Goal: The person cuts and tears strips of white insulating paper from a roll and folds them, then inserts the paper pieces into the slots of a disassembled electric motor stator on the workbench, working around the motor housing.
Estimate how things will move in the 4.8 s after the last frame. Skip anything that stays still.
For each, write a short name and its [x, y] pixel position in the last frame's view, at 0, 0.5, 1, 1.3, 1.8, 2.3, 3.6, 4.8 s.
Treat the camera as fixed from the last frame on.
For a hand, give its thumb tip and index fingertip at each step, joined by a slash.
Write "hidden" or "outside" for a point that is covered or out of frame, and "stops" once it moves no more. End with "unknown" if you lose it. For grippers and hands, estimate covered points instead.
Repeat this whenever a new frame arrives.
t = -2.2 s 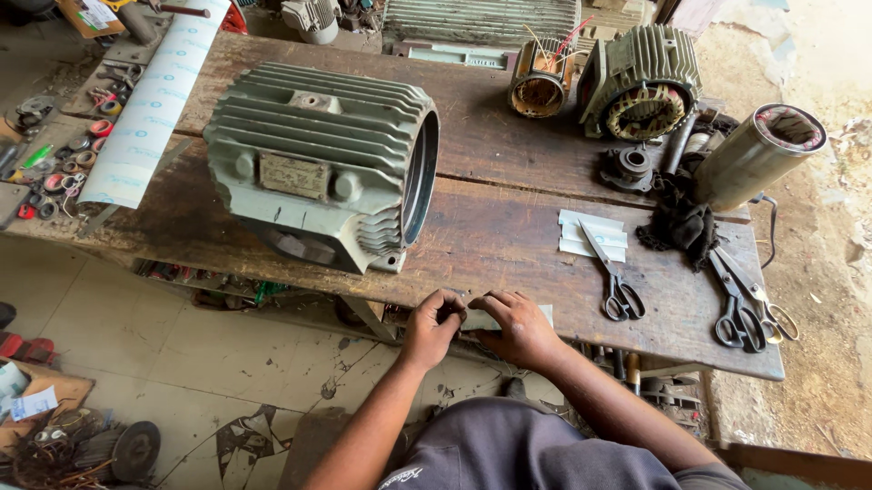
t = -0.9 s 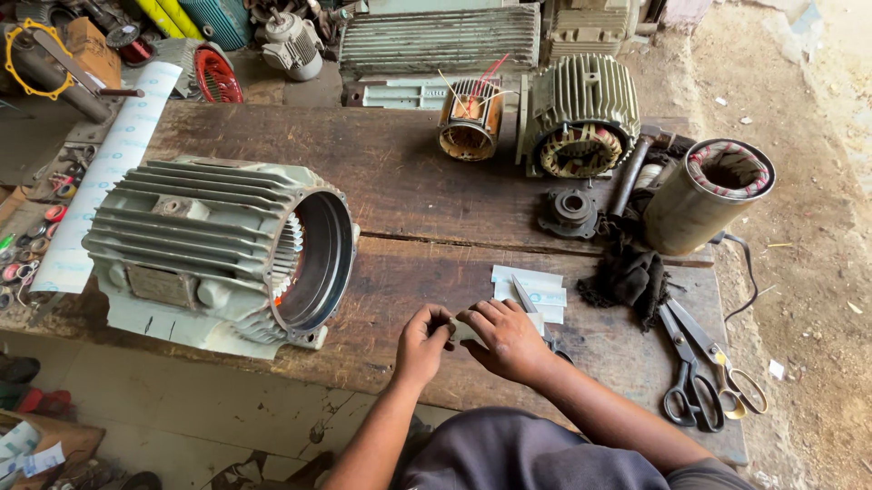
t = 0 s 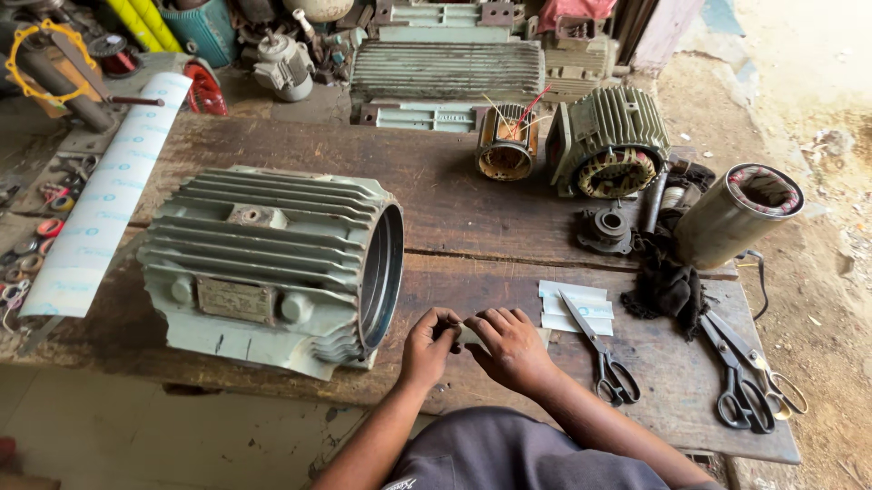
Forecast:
strip of white insulating paper: [490, 335] [492, 330] [498, 330] [507, 331] [528, 339] [550, 348] [541, 347] [477, 343]
left hand: [457, 327]/[457, 324] [455, 328]/[454, 326] [457, 323]/[461, 322] [472, 336]/[477, 329] [504, 344]/[500, 338] [525, 354]/[521, 346] [486, 351]/[490, 349] [448, 333]/[449, 333]
right hand: [471, 350]/[469, 324] [467, 341]/[464, 316] [476, 340]/[473, 316] [490, 348]/[494, 316] [512, 354]/[513, 331] [533, 366]/[534, 337] [526, 365]/[518, 339] [454, 353]/[454, 327]

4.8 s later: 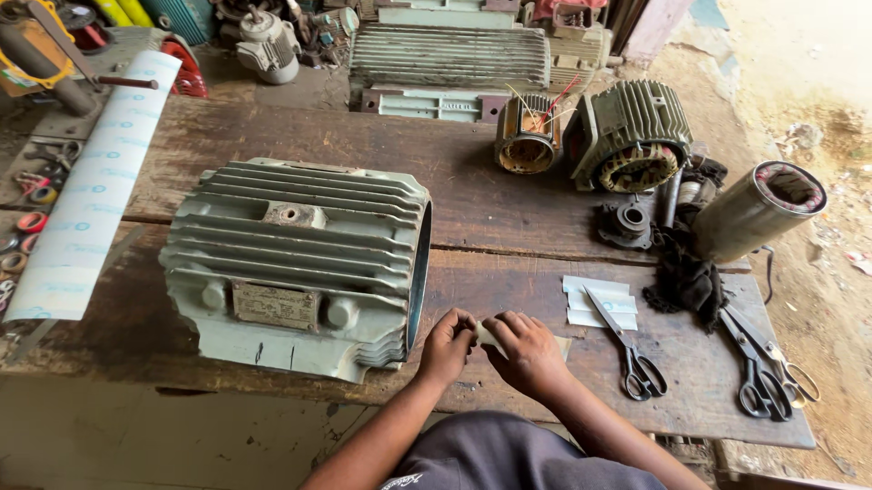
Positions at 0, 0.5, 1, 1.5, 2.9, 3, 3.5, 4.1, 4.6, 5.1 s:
strip of white insulating paper: [507, 340] [511, 338] [527, 337] [547, 337] [540, 355] [543, 357] [556, 363] [548, 376] [509, 433] [507, 451]
left hand: [473, 330]/[474, 329] [484, 330]/[482, 323] [496, 331]/[497, 326] [520, 337]/[517, 328] [508, 353]/[506, 350] [509, 354]/[509, 352] [518, 364]/[516, 356] [506, 373]/[508, 371] [476, 429]/[476, 420] [467, 448]/[466, 443]
right hand: [486, 351]/[486, 325] [494, 353]/[497, 322] [520, 353]/[520, 323] [546, 351]/[545, 323] [546, 374]/[537, 341] [548, 378]/[538, 344] [549, 383]/[540, 351] [538, 401]/[529, 369] [507, 458]/[496, 422] [500, 477]/[491, 450]

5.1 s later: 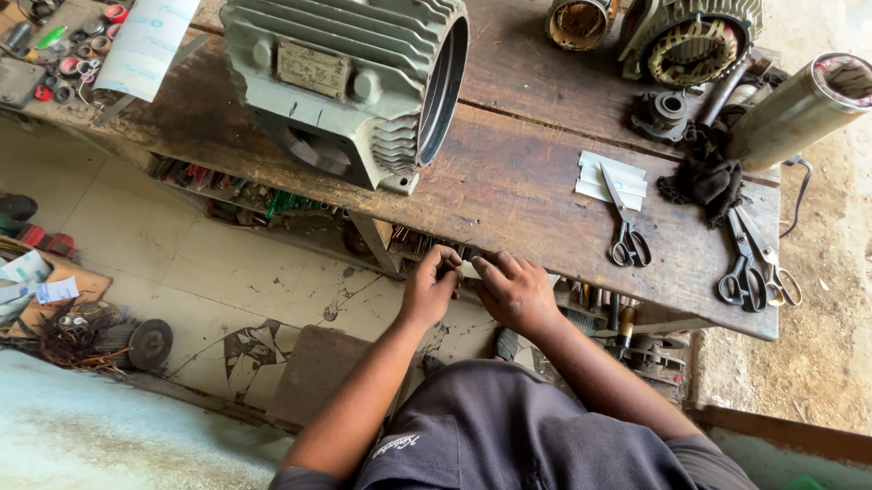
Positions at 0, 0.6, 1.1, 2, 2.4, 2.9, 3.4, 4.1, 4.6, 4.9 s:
strip of white insulating paper: [490, 274] [491, 260] [508, 239] [553, 196] [561, 196] [554, 190] [529, 199] [520, 211] [515, 210] [512, 209]
left hand: [457, 271]/[457, 265] [458, 267]/[461, 257] [488, 243]/[488, 236] [532, 198]/[531, 193] [546, 197]/[545, 190] [520, 194]/[521, 193] [502, 204]/[501, 200] [490, 211]/[487, 204] [476, 212]/[478, 205] [482, 224]/[482, 205]
right hand: [478, 287]/[476, 260] [480, 275]/[481, 244] [504, 254]/[498, 237] [545, 210]/[542, 196] [564, 203]/[551, 194] [551, 200]/[553, 176] [542, 205]/[540, 180] [514, 218]/[510, 190] [501, 213]/[499, 191] [504, 215]/[504, 194]

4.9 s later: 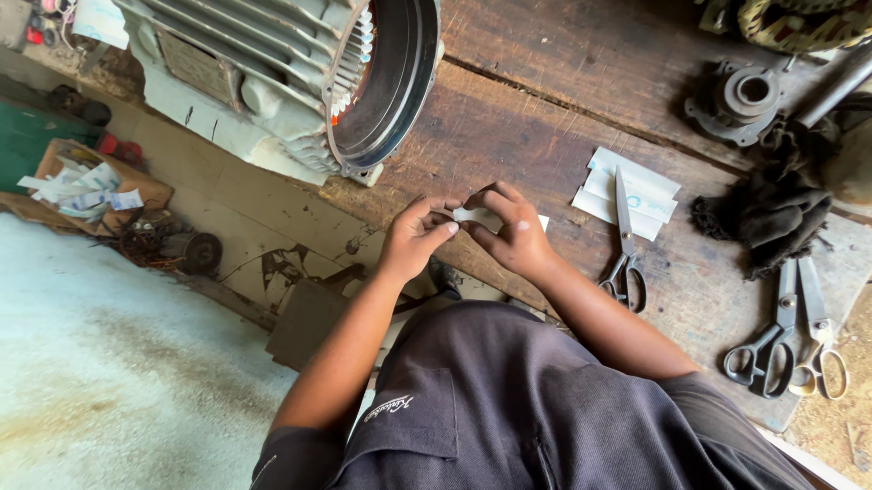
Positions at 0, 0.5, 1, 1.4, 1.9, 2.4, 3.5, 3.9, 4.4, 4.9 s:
strip of white insulating paper: [486, 218] [486, 230] [465, 188] [428, 125] [428, 119] [427, 125] [435, 142] [433, 139] [432, 131] hidden
left hand: [453, 227]/[456, 204] [452, 235]/[449, 218] [417, 211]/[417, 199] [417, 205]/[413, 188] [414, 205]/[412, 187] [415, 207]/[413, 191] stops
right hand: [470, 230]/[470, 207] [463, 241]/[463, 222] [446, 193]/[451, 177] [366, 115]/[360, 91] [369, 115]/[357, 90] [359, 105]/[364, 90] [377, 129]/[374, 117] [379, 134]/[380, 128] [383, 135]/[383, 125] [388, 138]/[385, 121]

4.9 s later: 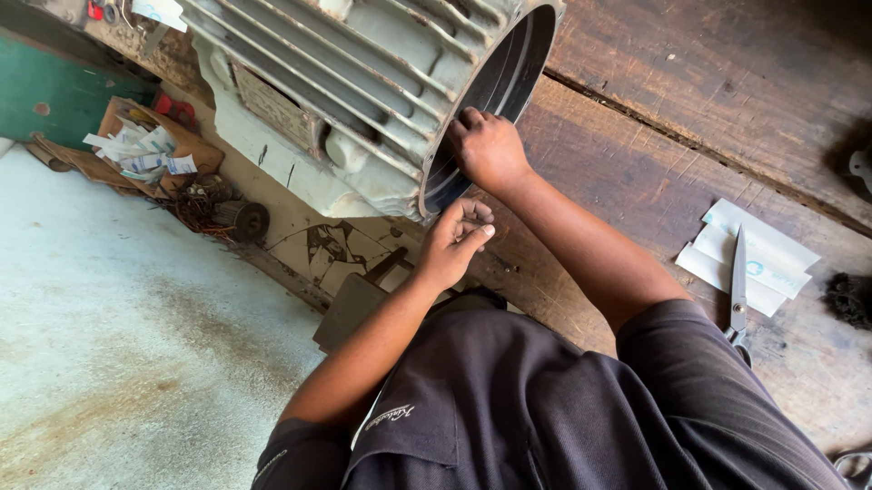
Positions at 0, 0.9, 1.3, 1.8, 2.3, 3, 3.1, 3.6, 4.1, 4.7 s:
left hand: [489, 230]/[486, 216] [485, 223]/[481, 206] [482, 224]/[475, 201] stops
right hand: [459, 146]/[458, 126] [434, 131]/[439, 114] [451, 140]/[456, 129] [446, 121]/[450, 107] [441, 122]/[445, 110] [434, 119]/[434, 106] [433, 121]/[437, 108] [433, 123]/[442, 113] [437, 121]/[442, 108] [439, 120]/[449, 113]

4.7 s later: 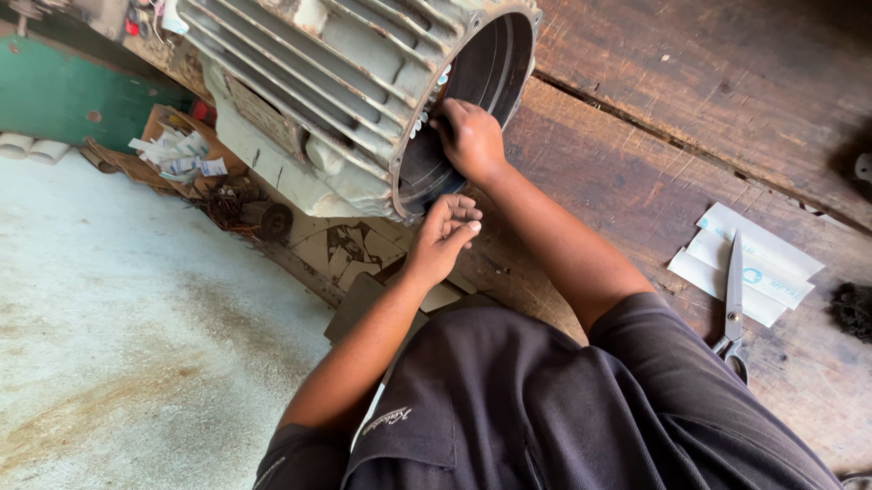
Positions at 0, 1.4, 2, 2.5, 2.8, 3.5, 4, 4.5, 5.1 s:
left hand: [474, 226]/[470, 207] [180, 144]/[182, 133] [281, 11]/[286, 15] [436, 134]/[442, 142] [458, 159]/[449, 168] [462, 159]/[459, 174] [451, 144]/[442, 152] [192, 33]/[199, 39] [210, 260]/[260, 259]
right hand: [435, 124]/[444, 116] [221, 185]/[171, 131] [204, 152]/[178, 97] [244, 114]/[258, 91] [257, 104]/[274, 86] [260, 102]/[276, 85] [259, 102]/[273, 83] [166, 64]/[147, 31] [210, 284]/[262, 187]

